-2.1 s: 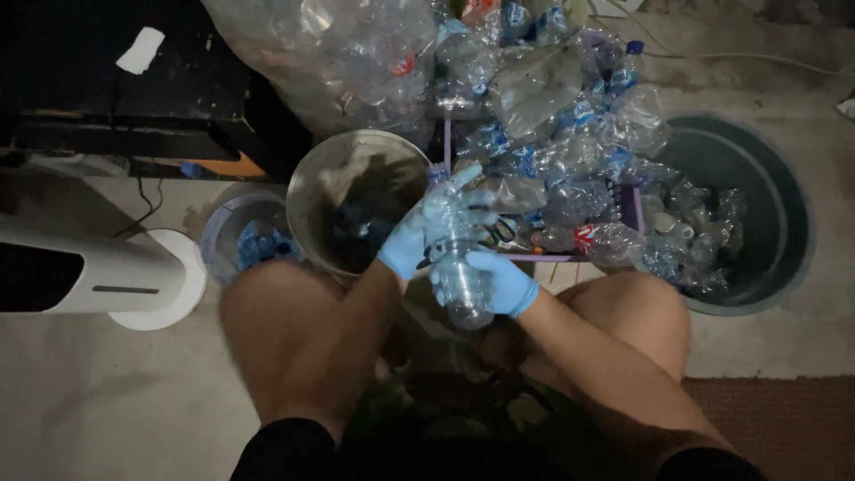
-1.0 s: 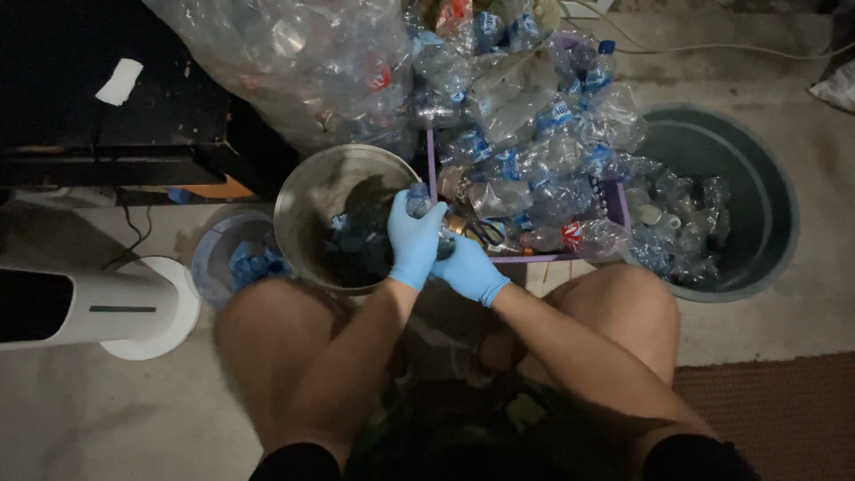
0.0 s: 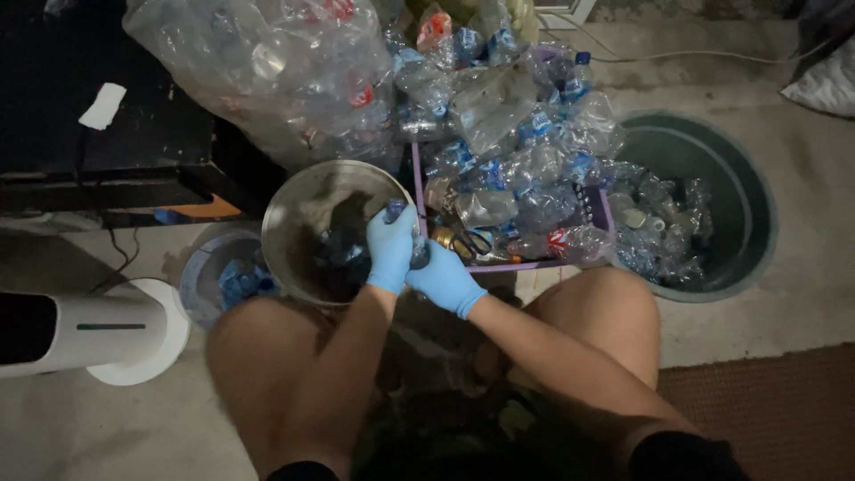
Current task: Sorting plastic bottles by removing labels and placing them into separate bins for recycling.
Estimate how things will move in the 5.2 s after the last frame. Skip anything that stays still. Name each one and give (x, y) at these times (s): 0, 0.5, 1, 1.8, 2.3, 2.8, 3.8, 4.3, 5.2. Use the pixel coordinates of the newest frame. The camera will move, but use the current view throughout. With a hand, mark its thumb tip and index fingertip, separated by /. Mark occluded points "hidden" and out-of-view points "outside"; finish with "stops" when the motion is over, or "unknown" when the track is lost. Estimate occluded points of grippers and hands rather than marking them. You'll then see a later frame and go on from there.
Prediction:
clear unlabeled plastic bottle: (413, 243) (413, 250) (409, 252) (511, 170) (733, 123) (653, 191) hidden hidden hidden
small clear water bottle with blue neck: (581, 168) (581, 168) (581, 168) (581, 168) (581, 168) (581, 168) (582, 163) (611, 172) (449, 283)
blue bottle label: (583, 166) (583, 166) (583, 166) (583, 166) (583, 166) (583, 166) (585, 163) (616, 174) (456, 273)
left hand: (412, 211)/(412, 219) (410, 209)/(409, 218) (403, 200)/(401, 213) (438, 232)/(414, 207) (454, 235)/(439, 213) (451, 231)/(438, 206) (453, 233)/(444, 211) (444, 241)/(438, 220) (431, 271)/(439, 241)
right hand: (401, 277)/(411, 258) (418, 272)/(426, 252) (409, 280)/(405, 271) (496, 193)/(512, 182) (723, 139)/(705, 135) (669, 230)/(652, 213) (607, 179)/(611, 168) (646, 183)/(656, 173) (502, 245)/(497, 209)

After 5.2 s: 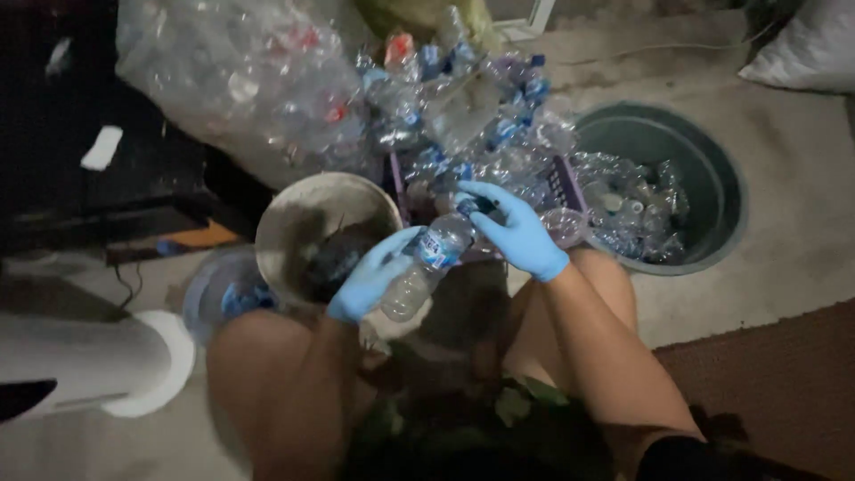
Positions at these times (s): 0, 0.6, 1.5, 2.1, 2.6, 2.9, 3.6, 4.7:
small clear water bottle with blue neck: (430, 258) (391, 237) (379, 242) (373, 238) (369, 239) (376, 241) (370, 238) (382, 236)
black-handled scissors: (451, 237) (448, 241) (453, 236) (425, 265) (423, 267) (422, 266) (421, 269) (447, 234)
blue bottle label: (436, 249) (386, 221) (369, 225) (360, 222) (356, 224) (364, 225) (360, 224) (371, 224)
left hand: (413, 249)/(419, 224) (403, 219)/(391, 214) (384, 227)/(378, 223) (372, 222)/(374, 217) (375, 228)/(368, 222) (381, 225)/(371, 221) (375, 227)/(368, 221) (391, 219)/(379, 217)
right hand: (471, 215)/(462, 182) (447, 246)/(454, 233) (464, 261)/(470, 252) (425, 274)/(421, 277) (419, 273)/(423, 282) (420, 272)/(425, 281) (417, 280)/(419, 289) (452, 248)/(456, 235)

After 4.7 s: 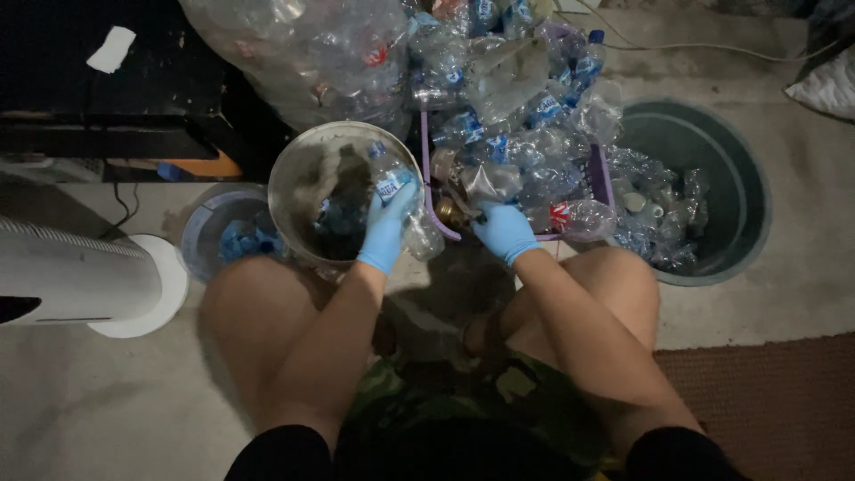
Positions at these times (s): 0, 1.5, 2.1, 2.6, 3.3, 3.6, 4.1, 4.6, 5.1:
small clear water bottle with blue neck: (403, 199) (442, 197) (443, 196) (444, 194) (445, 195) (442, 198) (428, 221) (429, 233) (431, 228)
black-handled scissors: (466, 207) hidden hidden hidden hidden hidden hidden (476, 225) (476, 225)
blue bottle label: (394, 184) (432, 185) (432, 184) (423, 192) (347, 209) (352, 211) (328, 216) stops
left hand: (417, 182)/(402, 178) (419, 191)/(412, 182) (420, 190)/(414, 188) (414, 187)/(410, 181) (341, 223)/(336, 220) (326, 196)/(327, 193) (394, 175)/(419, 159) (420, 186)/(425, 178) (445, 192)/(437, 188)
right hand: (472, 223)/(477, 210) (442, 233)/(456, 193) (440, 234)/(459, 192) (443, 231)/(463, 185) (441, 232)/(460, 191) (439, 230)/(458, 193) (430, 245)/(424, 225) (428, 263)/(424, 246) (418, 258)/(420, 243)

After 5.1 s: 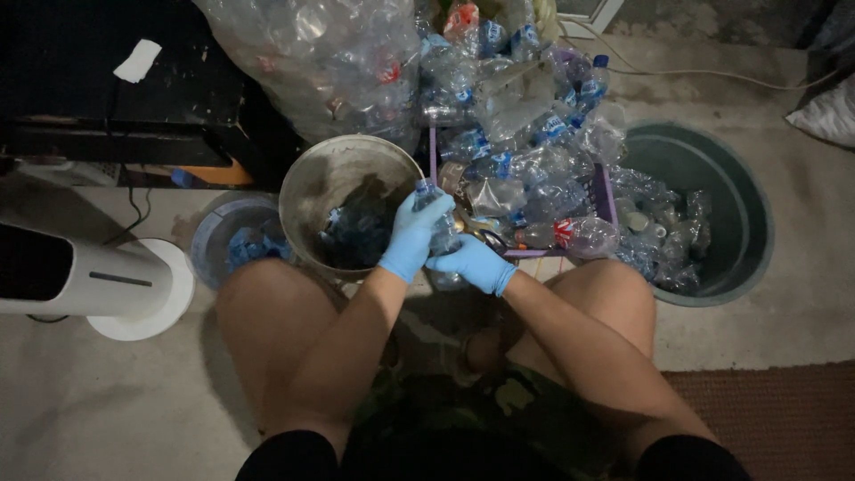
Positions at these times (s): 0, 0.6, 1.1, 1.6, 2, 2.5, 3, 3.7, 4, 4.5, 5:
small clear water bottle with blue neck: (438, 234) (435, 231) (431, 233) (432, 243) (419, 239) (427, 229) (432, 228) (434, 219) (486, 177) (715, 116) (679, 206)
left hand: (453, 200)/(445, 195) (451, 198)/(439, 196) (438, 192)/(423, 194) (434, 192)/(438, 197) (420, 192)/(416, 202) (429, 183)/(420, 193) (436, 176)/(435, 184) (436, 180)/(435, 188) (432, 176)/(422, 162) (457, 210)/(449, 195) (453, 209)/(441, 189)
right hand: (425, 263)/(427, 249) (427, 259)/(422, 248) (432, 251)/(436, 235) (420, 263)/(419, 250) (413, 272)/(414, 251) (432, 250)/(437, 223) (422, 248)/(423, 249) (428, 238)/(436, 233) (470, 202)/(479, 197) (700, 118)/(682, 120) (676, 208)/(665, 218)

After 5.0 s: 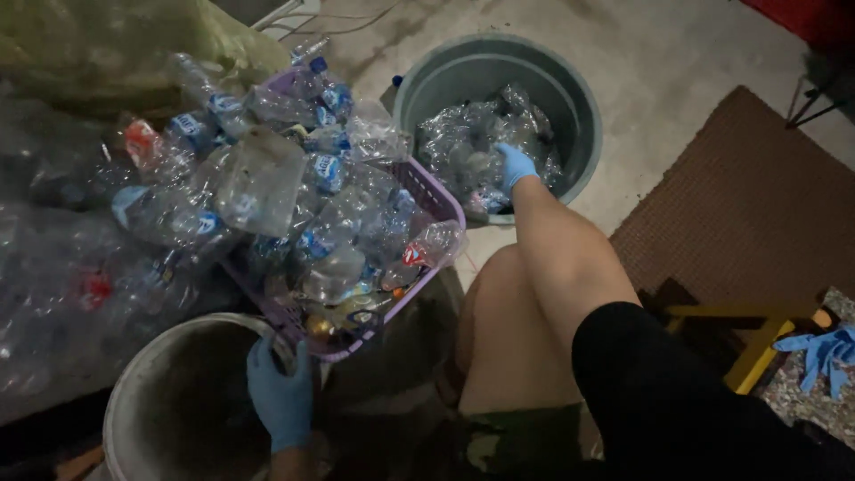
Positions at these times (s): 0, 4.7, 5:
left hand: (301, 346)/(274, 335) (312, 330)/(287, 310) (305, 336)/(282, 324)
right hand: (496, 142)/(495, 155) (476, 154)/(497, 139) (480, 130)/(482, 119)

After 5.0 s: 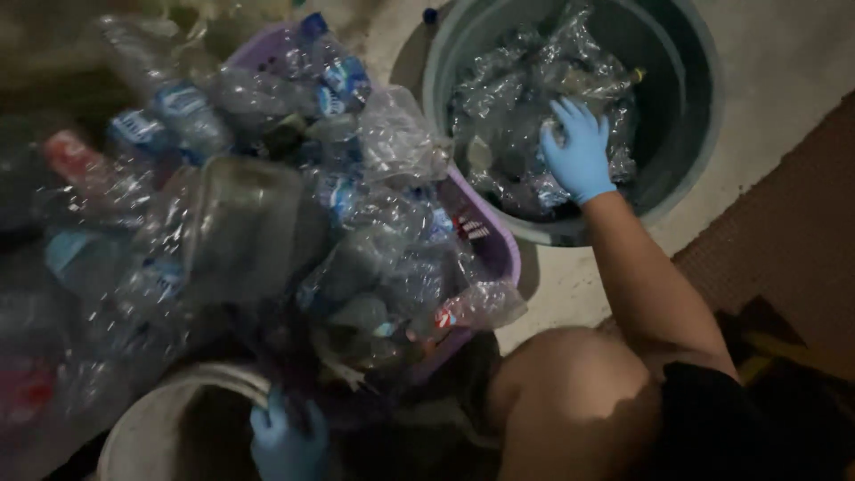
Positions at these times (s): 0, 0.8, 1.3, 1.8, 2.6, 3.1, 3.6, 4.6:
clear crumpled plastic cup: (402, 136) (466, 75) (599, 123) hidden hidden hidden hidden hidden
clear bottle with red label: (458, 313) (458, 313) (458, 313) (458, 313) (386, 420) outside outside (210, 472)
left hand: (307, 403)/(279, 385) (308, 421)/(282, 404) (313, 414)/(281, 392) (312, 415)/(285, 394) (311, 435)/(263, 417) outside outside outside/(104, 469)
right hand: (545, 126)/(548, 104) (509, 84)/(508, 74) (629, 144)/(637, 126) (541, 164)/(544, 145) outside/(415, 452) outside outside outside

